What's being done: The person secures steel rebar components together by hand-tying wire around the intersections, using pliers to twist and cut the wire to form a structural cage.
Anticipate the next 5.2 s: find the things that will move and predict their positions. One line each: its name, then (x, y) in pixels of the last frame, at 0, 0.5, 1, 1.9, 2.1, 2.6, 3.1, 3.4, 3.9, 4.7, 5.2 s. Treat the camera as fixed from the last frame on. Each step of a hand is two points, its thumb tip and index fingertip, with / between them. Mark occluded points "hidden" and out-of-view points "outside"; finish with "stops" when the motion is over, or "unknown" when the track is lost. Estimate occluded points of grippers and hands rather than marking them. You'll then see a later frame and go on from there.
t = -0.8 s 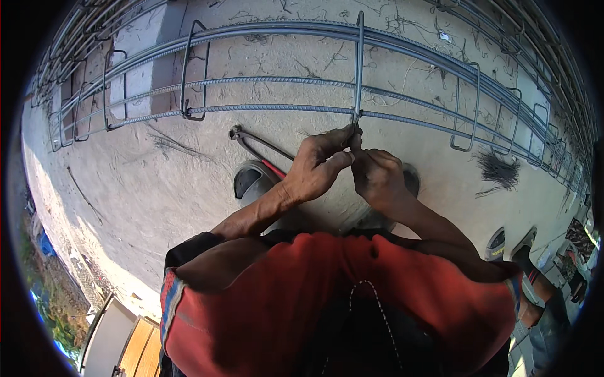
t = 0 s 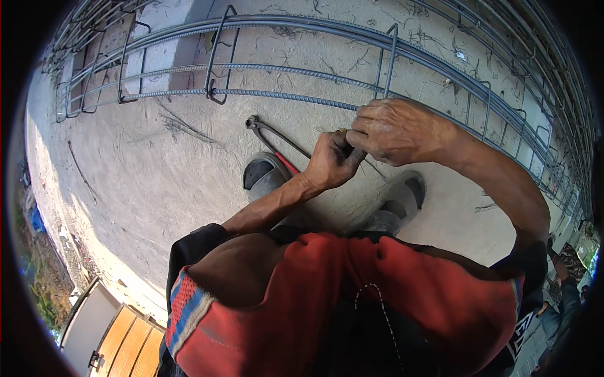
red-handled steel pliers: (277, 145) (277, 145) (277, 145) (287, 173) (305, 164) (342, 172) (368, 202) (371, 218) (396, 183) (389, 171) (392, 167)
thin tie wire: (376, 124) (374, 122) (379, 122) (387, 122) (387, 122) (387, 122) (387, 122) (387, 122) (387, 122) (387, 122) (393, 126)
left hand: (364, 150)/(359, 153) (347, 138)/(349, 136) (372, 161)/(374, 137) (304, 195)/(317, 182) (323, 213)/(337, 200) (337, 215)/(342, 213) (351, 203)/(352, 184) (345, 216)/(364, 209) (398, 187)/(401, 174) (401, 147)/(409, 156) (349, 129)/(368, 133)
right hand: (366, 142)/(363, 136) (398, 135)/(404, 132) (373, 139)/(378, 135) (322, 216)/(323, 165) (357, 223)/(329, 174) (360, 242)/(360, 202) (368, 241)/(376, 241) (370, 248)/(368, 244) (393, 233)/(398, 208) (366, 228)/(400, 188) (383, 207)/(415, 185)

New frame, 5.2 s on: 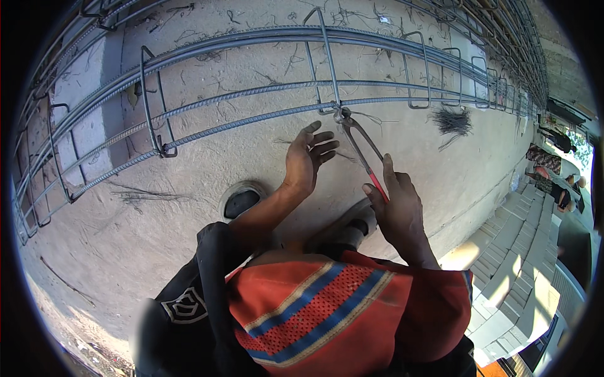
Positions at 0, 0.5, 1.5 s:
red-handled steel pliers: (364, 153) (365, 147) (376, 149)
left hand: (305, 130)/(322, 125) (319, 67)/(332, 85) (314, 62)/(327, 81)
right hand: (368, 189)/(387, 158) (368, 180)/(373, 165) (382, 182)/(396, 149)

